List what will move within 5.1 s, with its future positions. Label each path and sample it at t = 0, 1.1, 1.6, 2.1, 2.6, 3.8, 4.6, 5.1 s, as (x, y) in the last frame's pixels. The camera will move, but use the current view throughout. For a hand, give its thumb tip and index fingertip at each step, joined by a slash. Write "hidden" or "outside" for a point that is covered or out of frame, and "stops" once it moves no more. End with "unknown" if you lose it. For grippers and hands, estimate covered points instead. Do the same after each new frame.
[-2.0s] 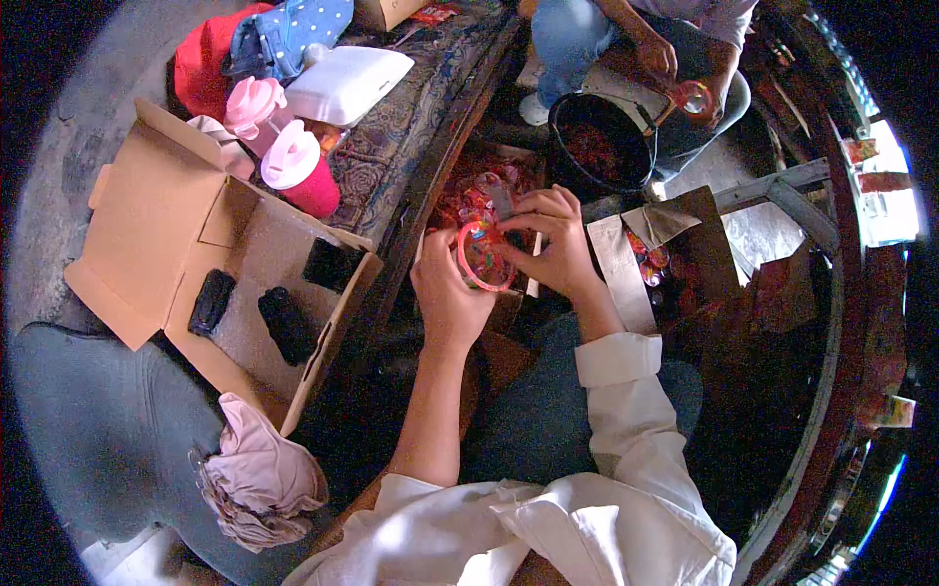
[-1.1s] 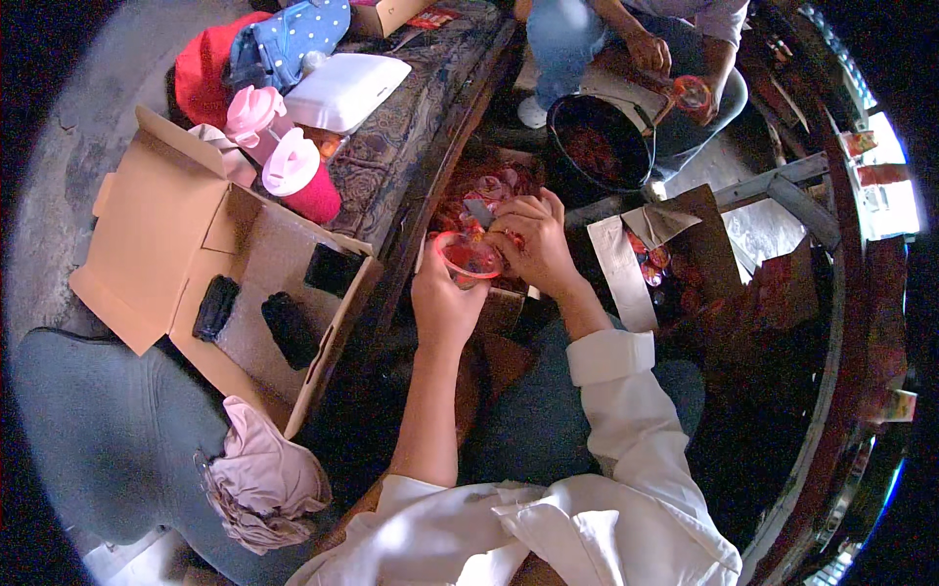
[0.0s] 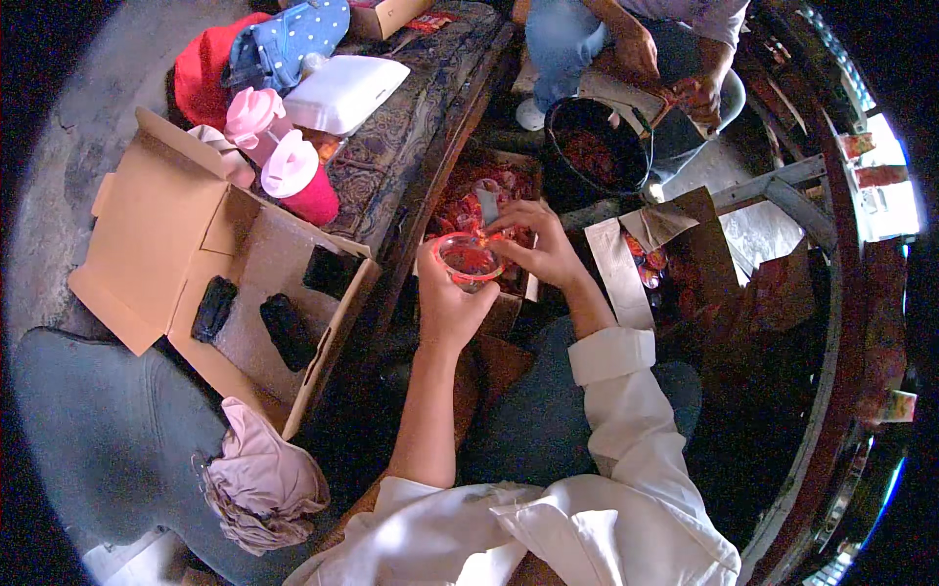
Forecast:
clear printed plastic cup with red rim: (468, 261) (462, 262) (478, 262) (469, 274) (471, 269) (623, 160) (612, 182) (692, 224)
left hand: (492, 280)/(455, 240) (489, 271)/(457, 242) (508, 271)/(481, 236) (507, 276)/(463, 236) (517, 273)/(464, 231) (475, 273)/(430, 249) (468, 280)/(424, 251) (550, 304)/(539, 255)
right hand: (494, 245)/(495, 230) (482, 229)/(487, 223) (488, 215)/(499, 208) (502, 213)/(506, 208) (491, 260)/(482, 221) (625, 189)/(649, 182) (607, 202)/(633, 193) (677, 259)/(702, 254)

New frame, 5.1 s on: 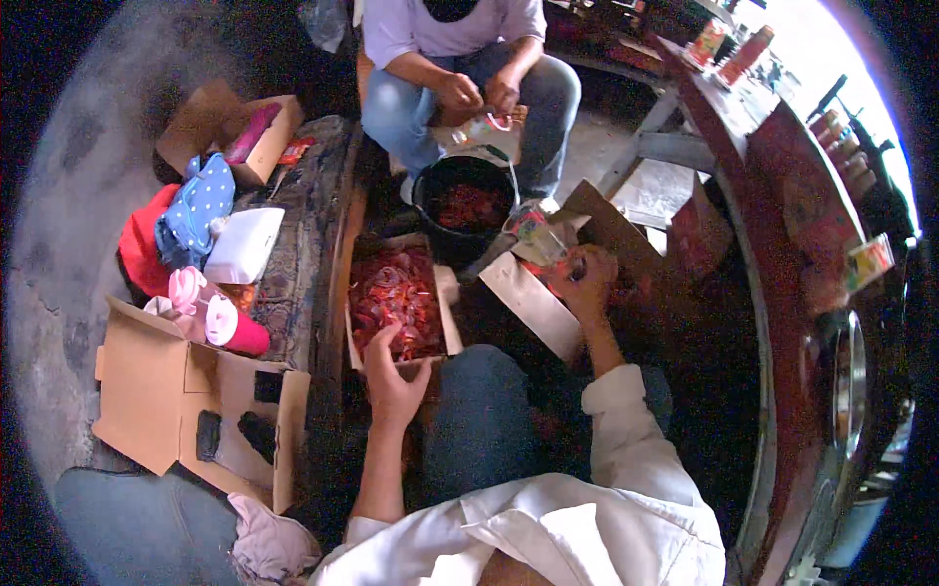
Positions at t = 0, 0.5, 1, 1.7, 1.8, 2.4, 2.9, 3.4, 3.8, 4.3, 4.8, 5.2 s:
clear printed plastic cup with red rim: (537, 236) (623, 274) (854, 153) (871, 244) (867, 244) (860, 249) (863, 269) stops
plastic cup with red Asam Jawa lid: hidden hidden hidden hidden hidden hidden hidden hidden hidden hidden (569, 230) (465, 291)
left hand: (428, 359)/(398, 327) (601, 251)/(627, 238) (856, 178)/(823, 131) (852, 289)/(839, 234) (848, 289)/(834, 228) (841, 293)/(828, 235) (849, 233)/(832, 183) (566, 290)/(554, 278) (570, 328)/(573, 307) (581, 315)/(581, 296) (550, 247)/(552, 241) (438, 350)/(456, 279)
right hand: (545, 270)/(570, 253) (619, 303)/(647, 288) (648, 289)/(662, 281) (618, 296)/(642, 283) (613, 299)/(637, 284) (605, 293)/(626, 274) (639, 287)/(641, 278) (666, 294)/(681, 291) (668, 298)/(688, 296) (669, 302)/(686, 303) (658, 284)/(668, 282) (613, 270)/(624, 259)

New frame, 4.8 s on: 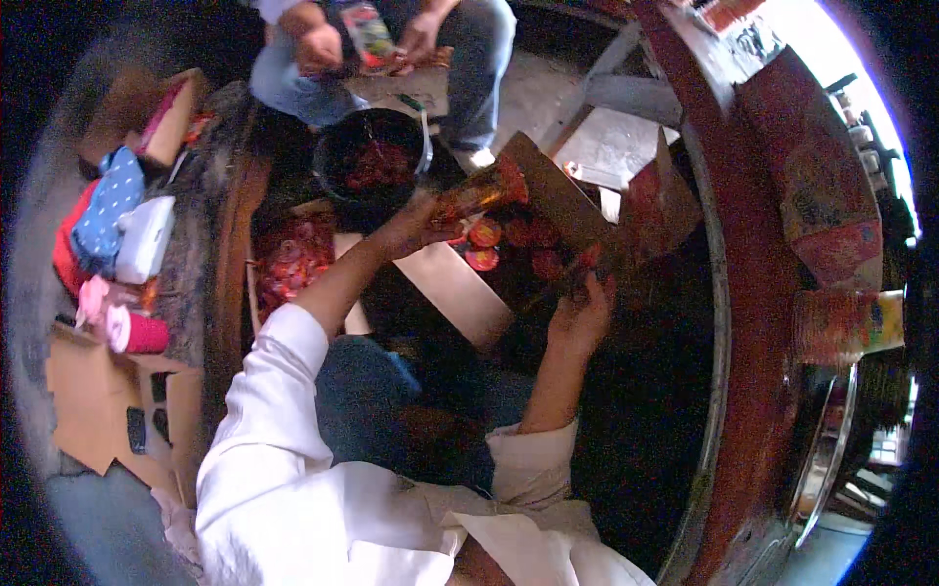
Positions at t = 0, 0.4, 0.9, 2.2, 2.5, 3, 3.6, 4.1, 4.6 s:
small metal blade: hidden hidden (247, 270) (191, 327) (192, 326) (195, 320) (192, 320) (199, 307) (190, 323)
plastic cup with red Asam Jawa lid: (481, 192) (264, 307) (186, 323) (193, 342) (193, 343) (193, 343) (196, 338) (200, 339) (192, 338)
left hand: (453, 215)/(461, 206) (240, 379)/(265, 288) (202, 344)/(189, 304) (212, 339)/(181, 327) (211, 339)/(181, 327) (206, 345)/(186, 319) (216, 336)/(188, 320) (213, 336)/(197, 315) (199, 335)/(197, 317)
right hand: (588, 273)/(607, 268) (514, 255)/(539, 236) (259, 305)/(253, 273) (202, 337)/(191, 330) (206, 339)/(189, 328) (209, 330)/(188, 321) (210, 335)/(191, 326) (216, 323)/(200, 313) (202, 337)/(191, 329)

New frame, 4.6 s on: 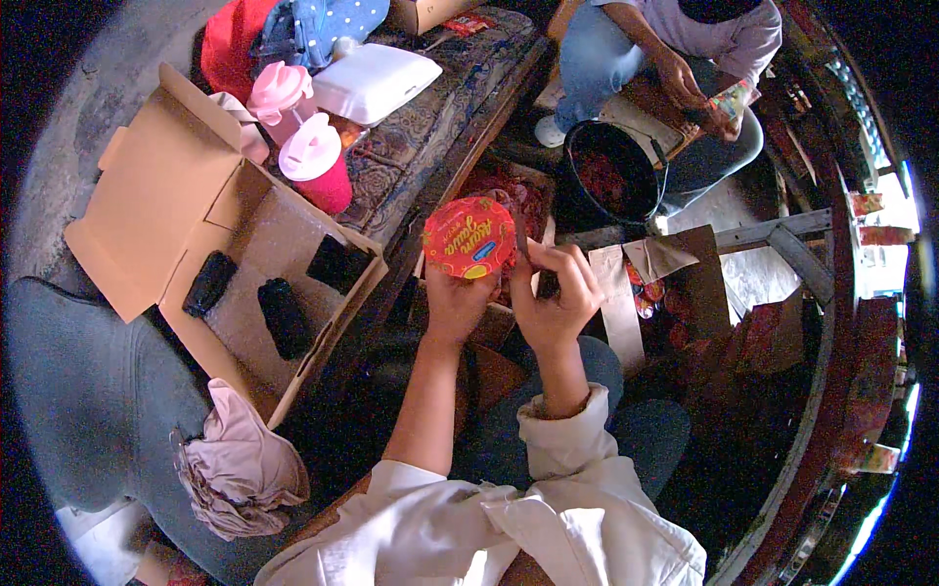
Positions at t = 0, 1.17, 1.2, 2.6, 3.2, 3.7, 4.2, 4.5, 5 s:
small metal blade: (519, 231) (529, 223) (529, 223) (530, 227) (534, 219) (530, 229) (527, 225) (524, 221) (526, 232)
plastic cup with red Asam Jawa lid: (469, 240) (484, 248) (485, 247) (483, 240) (491, 245) (480, 238) stops
left hand: (498, 247)/(492, 224) (517, 267)/(502, 226) (517, 267)/(502, 227) (522, 257)/(490, 214) (527, 270)/(491, 216) (512, 263)/(489, 214) (516, 266)/(493, 217) (509, 266)/(486, 216) (517, 262)/(481, 211)

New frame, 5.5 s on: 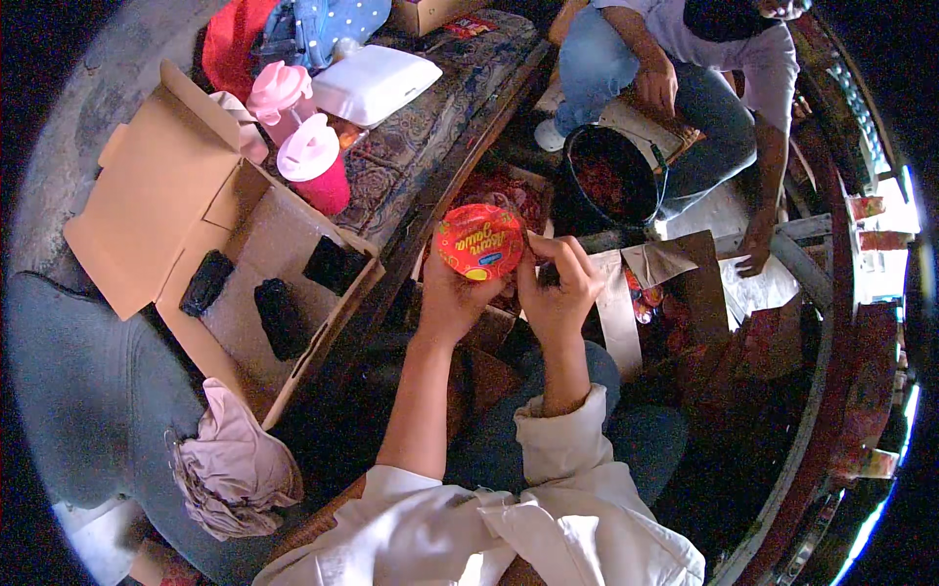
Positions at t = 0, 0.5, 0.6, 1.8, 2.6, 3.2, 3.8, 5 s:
plastic cup with red Asam Jawa lid: (480, 243) (484, 247) (486, 247) (491, 259) (492, 255) (492, 262) stops
left hand: (512, 267)/(485, 219) (509, 278)/(490, 225) (511, 276)/(491, 224) (526, 285)/(504, 234) (526, 283)/(482, 224) (522, 293)/(494, 233) (524, 286)/(489, 232) (531, 286)/(493, 231)

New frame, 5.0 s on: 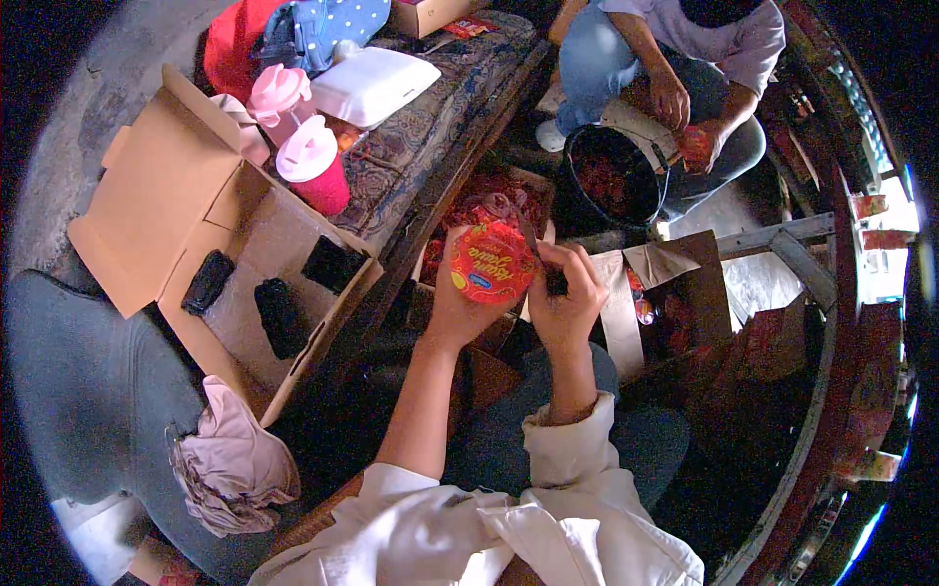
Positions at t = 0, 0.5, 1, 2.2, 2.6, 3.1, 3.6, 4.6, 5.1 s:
left hand: (530, 286)/(491, 230) (533, 285)/(485, 219) (531, 287)/(489, 221) (525, 279)/(487, 226) (517, 276)/(481, 222) (521, 287)/(493, 225) (506, 280)/(472, 218) (521, 288)/(491, 227) (522, 291)/(496, 230)

